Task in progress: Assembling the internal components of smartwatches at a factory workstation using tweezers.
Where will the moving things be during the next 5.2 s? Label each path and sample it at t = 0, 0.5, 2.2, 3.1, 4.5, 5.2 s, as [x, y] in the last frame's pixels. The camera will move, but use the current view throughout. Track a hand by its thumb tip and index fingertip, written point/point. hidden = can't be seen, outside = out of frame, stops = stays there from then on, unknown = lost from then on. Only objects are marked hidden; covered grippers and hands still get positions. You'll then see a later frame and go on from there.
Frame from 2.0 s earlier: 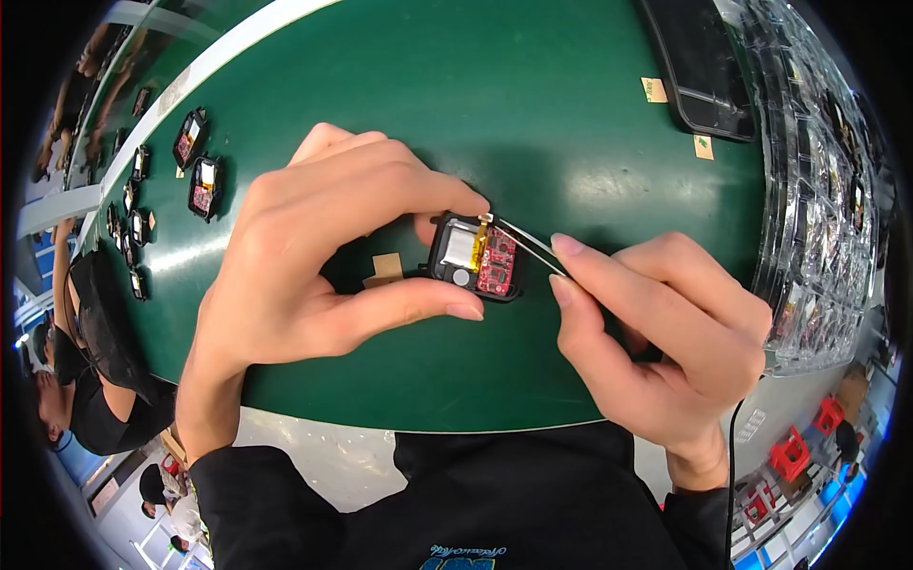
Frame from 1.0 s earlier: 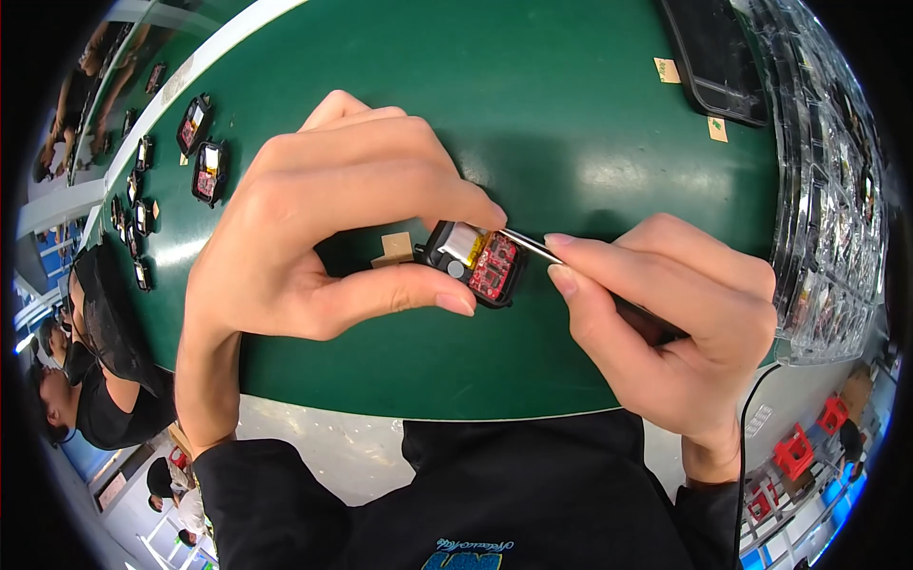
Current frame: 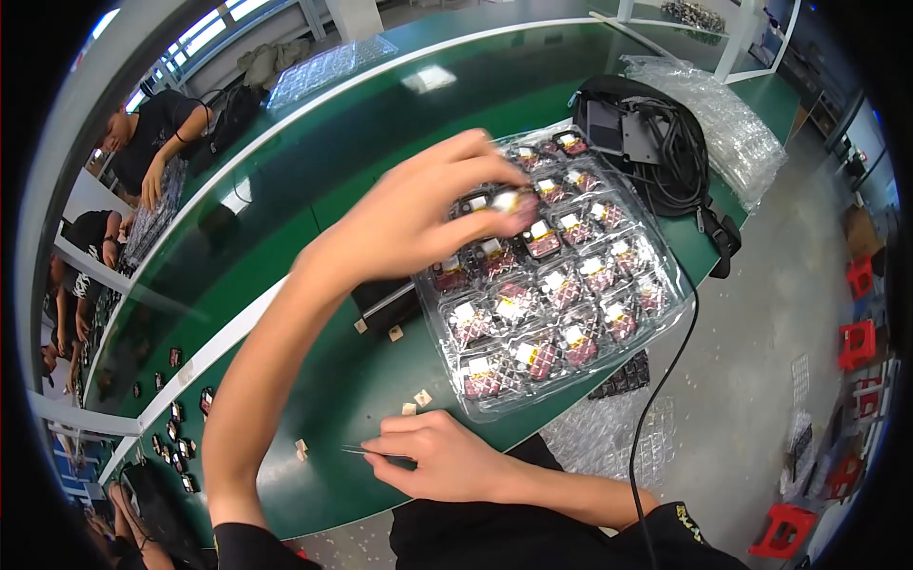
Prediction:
metal tweezers: [377, 455] [386, 454] [398, 438] [393, 449] [389, 451] [389, 457]
open smartwatch case with red board: hidden hidden [343, 384] [367, 462] [364, 464] [358, 470]
left hand: [502, 225]/[518, 183] [425, 199]/[432, 165] [342, 415]/[328, 363] [374, 496]/[354, 435] [371, 500]/[351, 442] [361, 506]/[350, 446]
right hand: [377, 462]/[373, 456] [381, 460]/[374, 448] [390, 441]/[377, 423] [410, 452]/[388, 441] stops

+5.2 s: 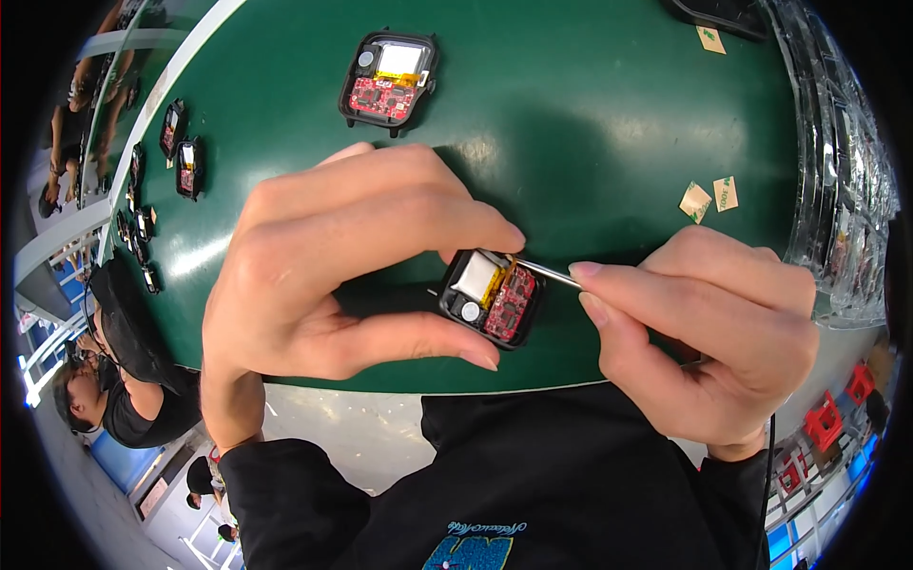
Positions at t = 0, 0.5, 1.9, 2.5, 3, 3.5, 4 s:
metal tweezers: [578, 284] [575, 287] [583, 345] [625, 320] [588, 241] [560, 225] [556, 242]
open smartwatch case with red board: [388, 81] [388, 81] [388, 81] [426, 175] [471, 235] [467, 230] [457, 251]
left hand: [471, 379]/[489, 233] [471, 367]/[488, 235] [350, 160]/[429, 42] [412, 241]/[421, 123] [450, 317]/[467, 166] [447, 322]/[445, 165] [430, 348]/[440, 191]
right hand: [620, 292]/[593, 261] [614, 300]/[587, 272] [580, 353]/[575, 330] [603, 322]/[597, 279] [581, 233]/[559, 204] [589, 245]/[567, 194] [589, 249]/[561, 212]

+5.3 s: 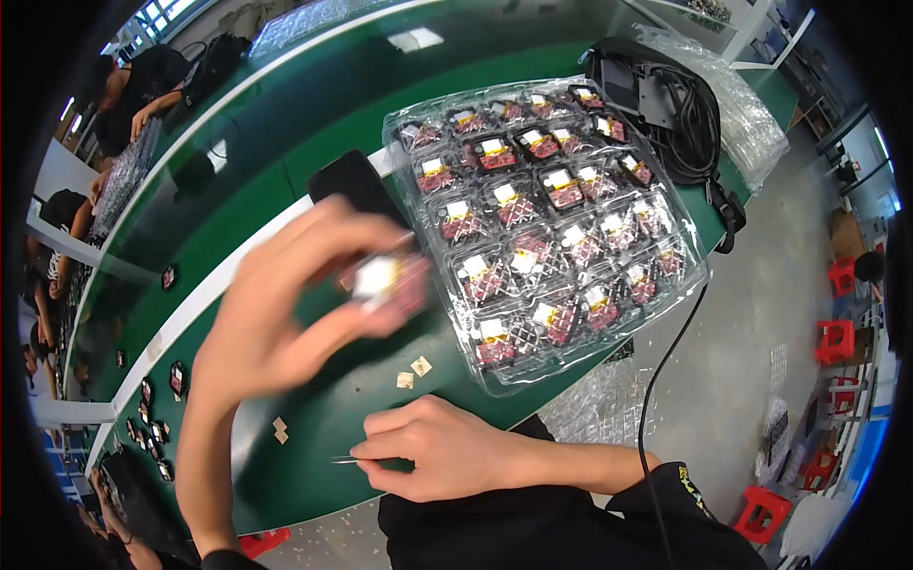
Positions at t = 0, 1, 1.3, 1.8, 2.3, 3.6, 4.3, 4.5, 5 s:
metal tweezers: [371, 460] [381, 454] [392, 451] [382, 431] [366, 411] [356, 414] [357, 417] [364, 420] [355, 418]
open smartwatch case with red board: hidden hidden [285, 380] [294, 379] [325, 421] [318, 429] stops
left hand: [396, 327]/[391, 244] [183, 276]/[179, 258] [304, 408]/[296, 344] [301, 412]/[281, 358] [332, 461]/[314, 396] [321, 472]/[309, 406] stops
right hand: [377, 469]/[384, 466] [378, 459]/[359, 447] [385, 454]/[364, 440] [378, 434]/[357, 416] [370, 410]/[348, 400] [373, 414]/[347, 403] stops

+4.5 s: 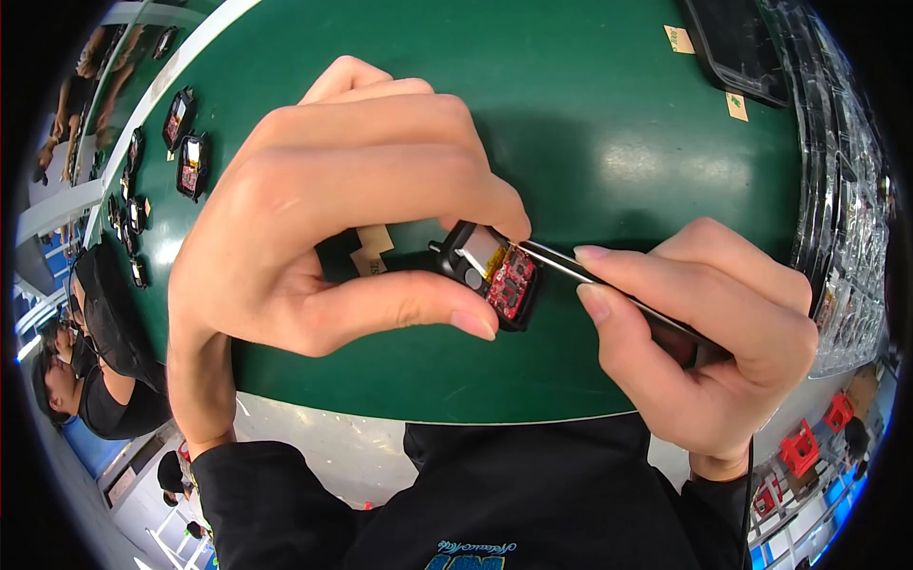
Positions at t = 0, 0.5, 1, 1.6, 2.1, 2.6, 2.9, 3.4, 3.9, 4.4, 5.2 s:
metal tweezers: [606, 289] [587, 275] [588, 275] [585, 289] [591, 287] [588, 282] [585, 279] [587, 283] [581, 284] [605, 354] [613, 343]
left hand: [461, 368]/[480, 224] [471, 371]/[491, 215] [460, 370]/[481, 210] [458, 366]/[484, 231] [466, 363]/[483, 224] [461, 370]/[479, 217] [458, 371]/[476, 218] [455, 379]/[486, 228] [456, 363]/[480, 220] [474, 315]/[499, 204] unknown
right hand: [615, 290]/[598, 247] [610, 285]/[594, 250] [617, 291]/[599, 255] [612, 309]/[591, 270] [614, 310]/[599, 267] [612, 297]/[599, 261] [610, 295]/[597, 259] [611, 291]/[592, 255] [610, 295]/[589, 264] [617, 363]/[630, 337] [594, 360]/[603, 328]

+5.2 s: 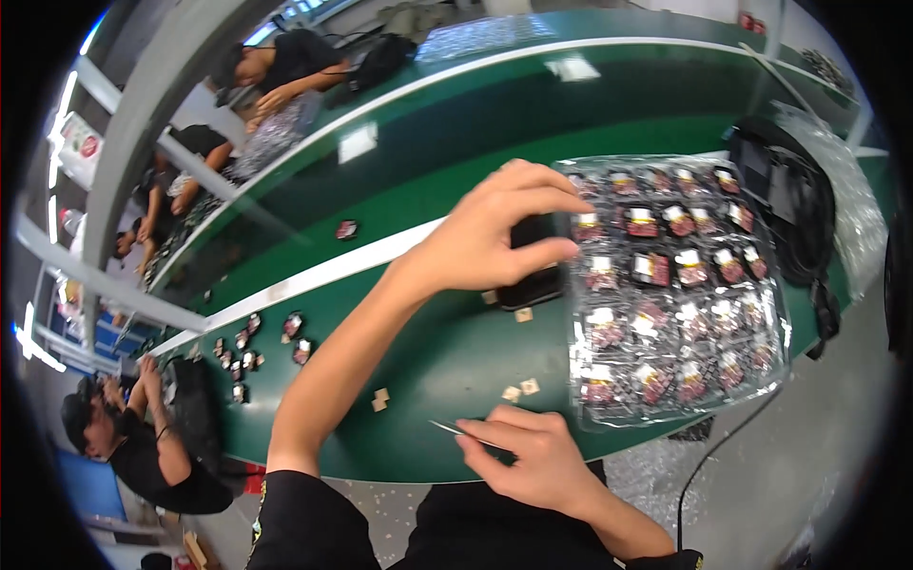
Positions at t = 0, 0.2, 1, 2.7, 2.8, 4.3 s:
metal tweezers: [471, 436] [466, 445] [488, 434] [469, 408] stops
open smartwatch case with red board: [347, 229] [357, 250] [418, 358] [424, 406] stops
left hand: [564, 256]/[583, 214] [377, 228]/[362, 204] [423, 390]/[421, 336] [416, 443]/[429, 387] stops
right hand: [465, 445]/[460, 427] [464, 452]/[457, 437] [480, 437]/[474, 417] [484, 411]/[467, 396] [483, 411]/[467, 396] [485, 417]/[466, 404]

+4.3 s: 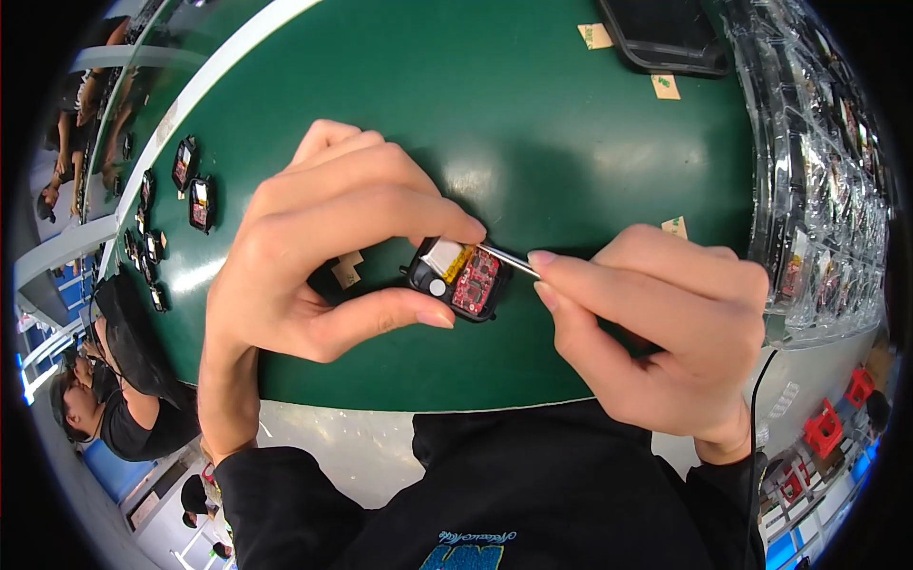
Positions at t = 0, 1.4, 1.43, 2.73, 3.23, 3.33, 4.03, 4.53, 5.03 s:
metal tweezers: [542, 275] [555, 328] [566, 324] [615, 312] [581, 282] [580, 264] [550, 241] [527, 241] [523, 253]
open smartwatch case with red board: hidden hidden hidden [425, 185] [458, 225] [455, 236] [453, 238] [445, 248] [436, 261]
right hand: [575, 281]/[552, 259] [543, 337]/[536, 304] [550, 335]/[545, 303] [590, 308]/[589, 274] [560, 270]/[545, 231] [565, 256]/[549, 233] [563, 251]/[542, 210] [555, 257]/[522, 224] [553, 260]/[521, 231]

